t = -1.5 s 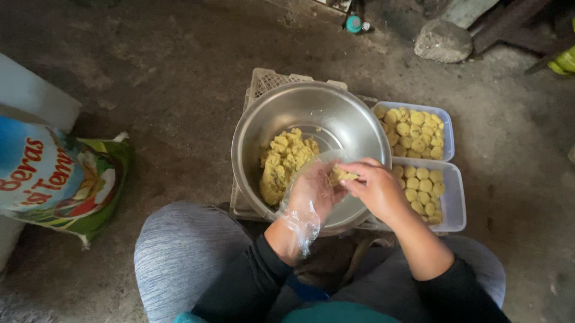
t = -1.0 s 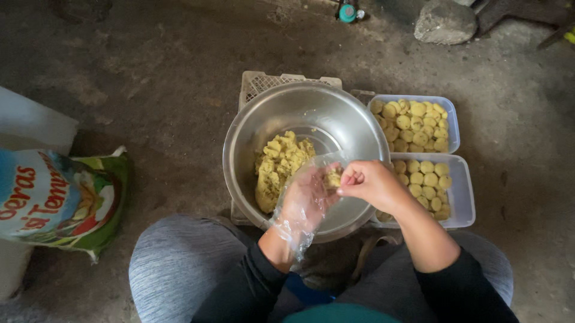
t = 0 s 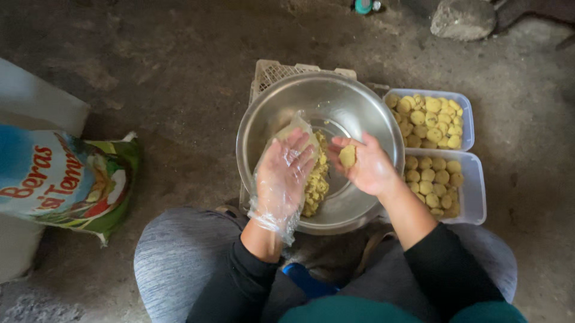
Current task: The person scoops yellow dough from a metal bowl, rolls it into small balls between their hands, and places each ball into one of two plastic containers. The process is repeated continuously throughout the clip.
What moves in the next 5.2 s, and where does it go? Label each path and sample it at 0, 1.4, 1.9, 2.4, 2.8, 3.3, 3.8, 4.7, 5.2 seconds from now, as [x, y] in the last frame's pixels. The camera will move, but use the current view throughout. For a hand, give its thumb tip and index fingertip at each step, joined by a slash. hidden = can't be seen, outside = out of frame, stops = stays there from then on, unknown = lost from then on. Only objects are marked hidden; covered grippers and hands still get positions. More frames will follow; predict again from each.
yellow dough ball: [348, 156] hidden [410, 176] [388, 183] [371, 189] [350, 197] [338, 195] [450, 165] hidden
left hand: [275, 140]/[298, 131] [316, 152]/[332, 147] [332, 159]/[350, 156] [345, 165]/[368, 156] [342, 161]/[370, 152] [328, 159]/[352, 146] [317, 142]/[345, 127] [279, 128]/[301, 108] [260, 134]/[285, 113]
right hand: [360, 134]/[344, 143] [433, 136]/[411, 172] [428, 135]/[408, 161] [337, 183]/[336, 143] [342, 161]/[336, 131] [364, 206]/[330, 166] [340, 205]/[341, 188] [442, 158]/[449, 150] [311, 201]/[312, 180]

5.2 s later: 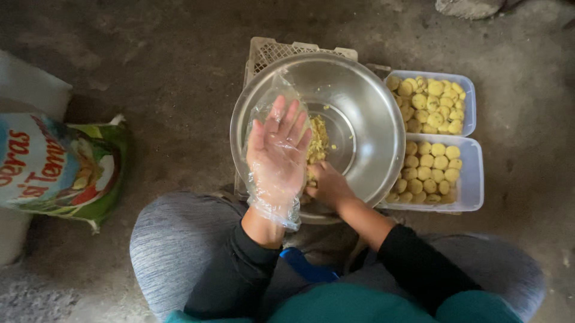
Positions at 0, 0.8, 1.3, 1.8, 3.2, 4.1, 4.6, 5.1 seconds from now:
yellow dough ball: [312, 181] [351, 165] [353, 161] [378, 158] [397, 168] [389, 164] [385, 161] hidden
left hand: [255, 121]/[281, 99] [342, 157]/[349, 149] [347, 160]/[346, 150] [328, 149]/[335, 144] [361, 172]/[360, 158] [341, 146]/[348, 144] [335, 141]/[334, 129] [308, 140]/[341, 133]
right hand: [308, 190]/[308, 168] [355, 168]/[362, 148] [354, 171]/[355, 150] [388, 140]/[369, 145] [442, 127]/[407, 153] [387, 142]/[379, 139] [402, 139]/[373, 143] [324, 164]/[328, 124]

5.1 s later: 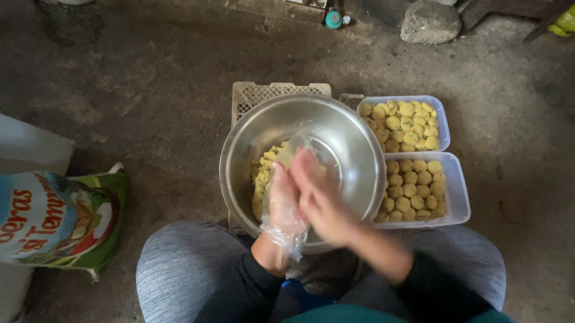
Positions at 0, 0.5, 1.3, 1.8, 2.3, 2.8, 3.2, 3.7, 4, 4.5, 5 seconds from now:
yellow dough ball: hidden hidden [319, 201] [310, 206] [326, 208] [404, 197] [447, 190] hidden hidden hidden hidden
yellow dough ball: hidden hidden hidden hidden hidden hidden hidden hidden hidden [316, 205] [318, 191]
left hand: [288, 166]/[316, 156] [299, 171]/[329, 156] [292, 162]/[327, 147] [280, 160]/[308, 146] [319, 174]/[327, 162] [313, 173]/[327, 165] [298, 158]/[318, 157] [265, 153]/[283, 143] [251, 158]/[270, 145] [248, 159]/[270, 150] [313, 178]/[319, 170]
right hand: [299, 187]/[300, 151] [309, 206]/[289, 176] [360, 178]/[338, 156] [313, 216]/[309, 195] [328, 215]/[322, 186] [346, 220]/[337, 197] [440, 192]/[446, 183] [391, 164]/[388, 158] [304, 199]/[309, 156] [318, 207]/[317, 199] [326, 192]/[323, 185]

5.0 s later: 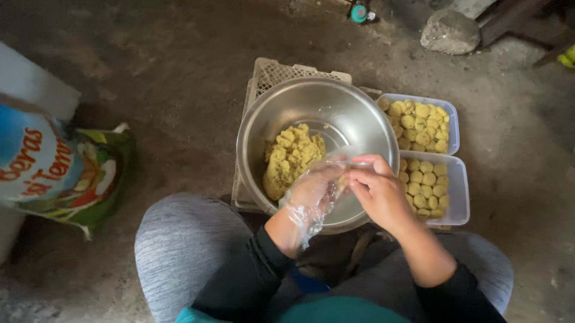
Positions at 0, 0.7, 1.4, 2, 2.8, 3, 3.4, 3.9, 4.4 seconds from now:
yellow dough ball: [342, 181] [360, 164] [379, 173] [391, 182] [392, 176] [406, 177] [389, 165] hidden hidden
left hand: [340, 167]/[345, 161] [344, 165]/[349, 161] [331, 166]/[339, 157] [359, 180]/[361, 173] [339, 164]/[343, 159] [334, 154]/[338, 143] [328, 152]/[338, 148] [329, 157]/[357, 150] [351, 172]/[368, 161]
right hand: [352, 182]/[349, 176] [360, 176]/[362, 160] [396, 150]/[372, 156] [432, 155]/[402, 171] [385, 162]/[380, 156] [426, 144]/[404, 172] [392, 147]/[379, 148] [336, 208]/[318, 177] [349, 181]/[343, 143]

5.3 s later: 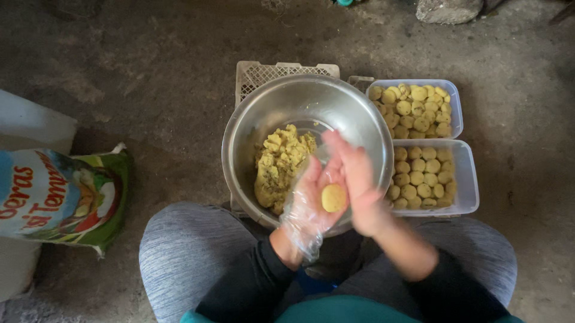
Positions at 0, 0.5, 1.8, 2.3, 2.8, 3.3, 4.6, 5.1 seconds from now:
yellow dough ball: [333, 197] [332, 196] [458, 198] stops
yellow dough ball: hidden hidden hidden [321, 197] [328, 179] hidden [353, 173] [348, 172]
left hand: [300, 161]/[337, 138] [302, 147]/[329, 131] [244, 143]/[266, 122] [268, 149]/[273, 135] [320, 168]/[328, 162] [330, 175]/[335, 170] [339, 177]/[343, 171] [326, 168]/[322, 165]
right hand: [381, 189]/[338, 142] [328, 209]/[330, 192] [320, 195]/[315, 168] [327, 194]/[323, 185] [341, 179]/[340, 170] [334, 187]/[333, 165] [373, 154]/[352, 170] [335, 178]/[337, 162]

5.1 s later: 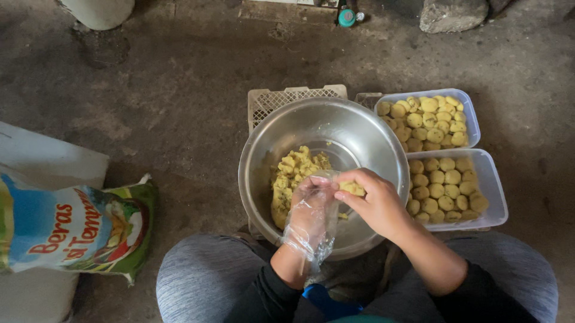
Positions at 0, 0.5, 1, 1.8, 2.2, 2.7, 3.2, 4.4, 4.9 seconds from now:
yellow dough ball: [351, 188] [375, 186] [369, 178] [390, 192] hidden hidden hidden hidden [469, 164]
left hand: [330, 186]/[325, 183] [315, 181]/[318, 168] [324, 184]/[314, 168] [319, 180]/[338, 173] [317, 200]/[339, 184] [338, 188]/[377, 176] [303, 207]/[326, 180] [294, 171]/[318, 150] [281, 173]/[303, 156]
right hand: [339, 195]/[340, 180] [382, 159]/[366, 179] [380, 160]/[360, 161] [404, 163]/[384, 189] [308, 207]/[308, 164] [304, 211]/[310, 174] [305, 228]/[300, 187] [331, 234]/[325, 218] [460, 165]/[471, 158]

